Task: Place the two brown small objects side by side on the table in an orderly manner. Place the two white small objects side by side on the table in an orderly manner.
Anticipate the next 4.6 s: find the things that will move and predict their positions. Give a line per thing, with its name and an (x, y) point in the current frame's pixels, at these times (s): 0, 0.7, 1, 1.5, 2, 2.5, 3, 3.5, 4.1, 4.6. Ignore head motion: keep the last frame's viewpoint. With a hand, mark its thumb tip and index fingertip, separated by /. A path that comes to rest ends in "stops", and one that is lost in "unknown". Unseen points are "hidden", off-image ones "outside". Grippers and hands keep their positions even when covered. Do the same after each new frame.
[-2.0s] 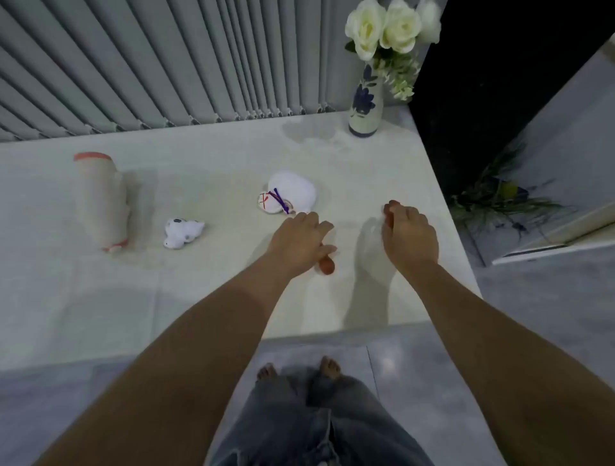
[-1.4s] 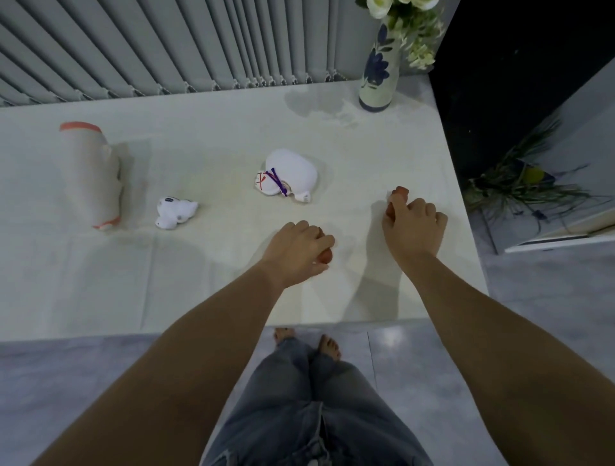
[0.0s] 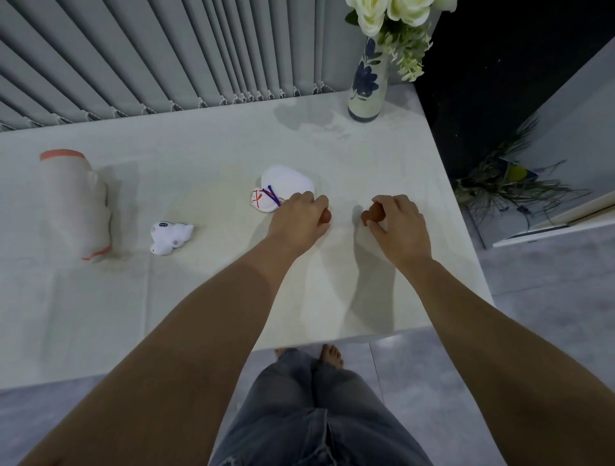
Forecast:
small brown figurine: (325, 216) (338, 182) (339, 182) (339, 180) (337, 171) (341, 176) stops
small brown figurine: (373, 213) (378, 183) (375, 185) (375, 182) (363, 176) stops
small white spotted figurine: (170, 236) (170, 236) (170, 236) (170, 236) (170, 236) (170, 236) (170, 236) (170, 236) (170, 236) (186, 232)
left hand: (324, 220)/(318, 213) (337, 185)/(341, 168) (336, 187)/(343, 167) (344, 187)/(331, 172) (341, 178)/(333, 162) (343, 181)/(335, 168) (343, 183)/(334, 172) (332, 177)/(328, 156) (206, 228)/(198, 210) (168, 251)/(177, 225)
right hand: (371, 221)/(377, 204) (388, 193)/(381, 176) (381, 195)/(376, 179) (366, 181)/(388, 181) (364, 180)/(367, 164) (367, 181)/(363, 165) (365, 182)/(361, 166) (364, 175)/(373, 145) (290, 214)/(284, 180) (296, 204)/(283, 165)

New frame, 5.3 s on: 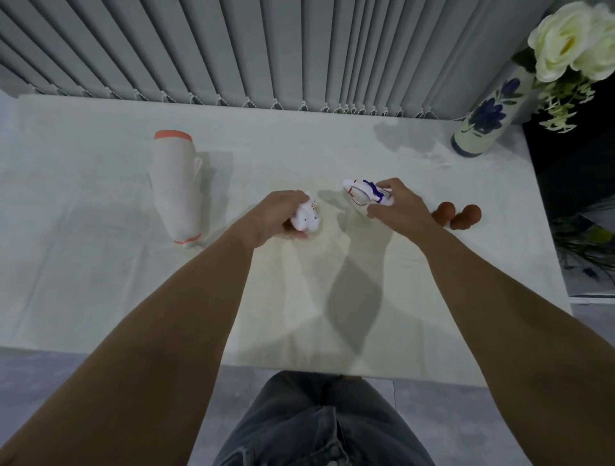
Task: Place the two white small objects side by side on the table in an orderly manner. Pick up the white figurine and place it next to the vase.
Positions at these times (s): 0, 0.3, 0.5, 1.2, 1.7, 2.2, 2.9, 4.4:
small white spotted figurine: (305, 217) (305, 212) (315, 208) (335, 203) (339, 202) (343, 203) (345, 201) (356, 203)
white animal figurine with purple cord: (369, 194) (374, 197) (375, 195) (382, 203) (387, 204) (388, 202) (389, 201) (393, 205)
left hand: (307, 199)/(315, 209) (319, 209)/(315, 211) (326, 217)/(311, 207) (335, 210)/(328, 196) (332, 205)/(335, 190) (338, 206)/(337, 192) (341, 208)/(333, 182) (156, 213)/(162, 165)
right hand: (370, 209)/(377, 188) (380, 203)/(385, 192) (370, 201)/(385, 188) (397, 212)/(397, 194) (401, 212)/(399, 191) (395, 213)/(400, 194) (388, 215)/(401, 186) (162, 232)/(196, 195)

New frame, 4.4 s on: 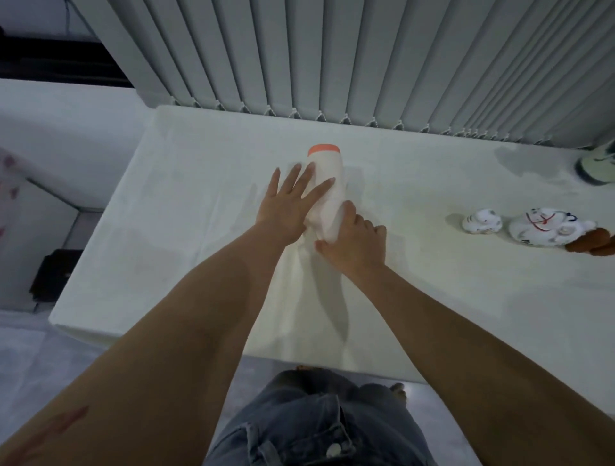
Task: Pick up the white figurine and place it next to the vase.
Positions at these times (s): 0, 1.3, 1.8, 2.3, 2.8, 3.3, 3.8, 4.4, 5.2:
tall white doll figurine: (325, 192) (369, 179) (371, 177) (375, 176) (436, 176) (462, 177) (461, 176) (455, 166) (598, 114)
left hand: (305, 221)/(327, 176) (371, 202)/(365, 174) (375, 193)/(363, 162) (386, 195)/(367, 163) (449, 193)/(433, 156) (476, 198)/(462, 159) (465, 206)/(443, 175) (458, 188)/(441, 162) (612, 133)/(586, 114)
right hand: (318, 239)/(350, 206) (374, 133)/(399, 146) (415, 167)/(415, 157) (363, 220)/(383, 191) (426, 214)/(445, 200) (449, 218)/(465, 210) (448, 211)/(479, 185) (447, 196)/(472, 175) (594, 143)/outside

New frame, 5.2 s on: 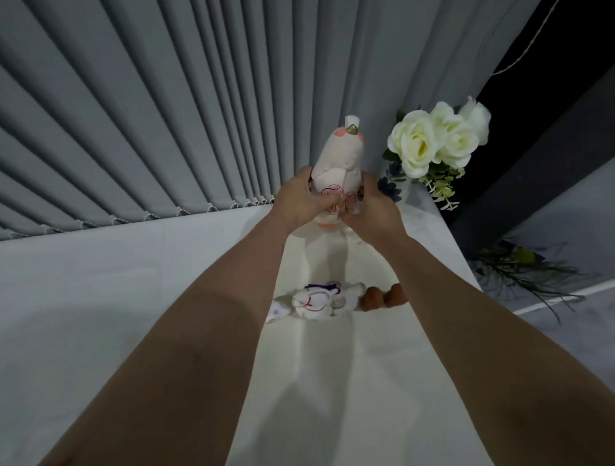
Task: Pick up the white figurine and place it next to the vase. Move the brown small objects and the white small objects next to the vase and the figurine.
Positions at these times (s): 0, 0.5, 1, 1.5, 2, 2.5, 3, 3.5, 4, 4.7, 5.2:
small brown figurine: (372, 299) (372, 299) (372, 299) (372, 299) (374, 291) (376, 246) stops
small brown figurine: (395, 295) (395, 295) (395, 295) (395, 295) (399, 295) (398, 249) stops
small white spotted figurine: (278, 309) (278, 309) (278, 309) (278, 309) (278, 309) (278, 309) (278, 309) (278, 309) (278, 309) (267, 312) (268, 274)
white animal figurine with purple cord: (324, 301) (324, 301) (324, 301) (324, 301) (324, 301) (324, 301) (324, 301) (324, 301) (324, 301) (313, 299) (318, 283)
left hand: (341, 197)/(324, 176) (341, 191)/(325, 171) (331, 193)/(314, 173) (384, 296)/(373, 260) (379, 300)/(371, 278) (381, 254)/(373, 234) (381, 251)/(378, 236) (378, 254)/(374, 227) (333, 257)/(322, 242) (262, 322)/(258, 302) (261, 282)/(262, 268)
right hand: (339, 204)/(359, 182) (336, 195)/(357, 175) (344, 203)/(363, 179) (397, 272)/(400, 251) (400, 300)/(398, 281) (399, 253)/(400, 238) (398, 247)/(399, 237) (397, 246)/(401, 232) (385, 281)/(382, 256) (326, 316)/(324, 283) (329, 299)/(329, 276)

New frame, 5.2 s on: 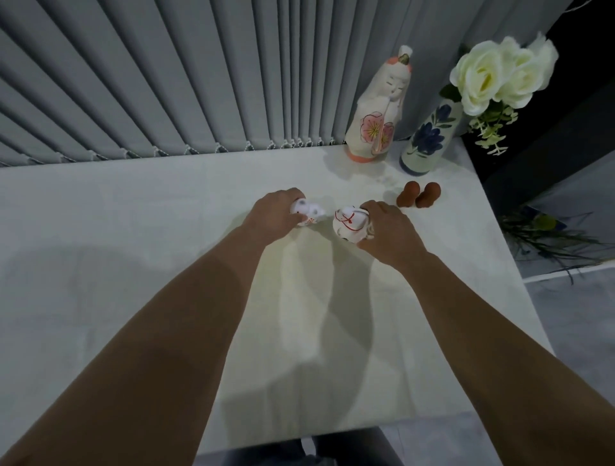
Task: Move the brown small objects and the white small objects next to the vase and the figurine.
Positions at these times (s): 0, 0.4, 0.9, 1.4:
small white spotted figurine: (307, 211) (314, 161) (314, 156) (321, 151)
white animal figurine with purple cord: (353, 224) (352, 178) (354, 174) (354, 171)
left hand: (300, 217)/(301, 205) (309, 173)/(310, 157) (312, 168)/(313, 156) (314, 160)/(317, 147)
right hand: (362, 239)/(364, 217) (353, 186)/(362, 170) (355, 183)/(364, 160) (362, 182)/(365, 157)

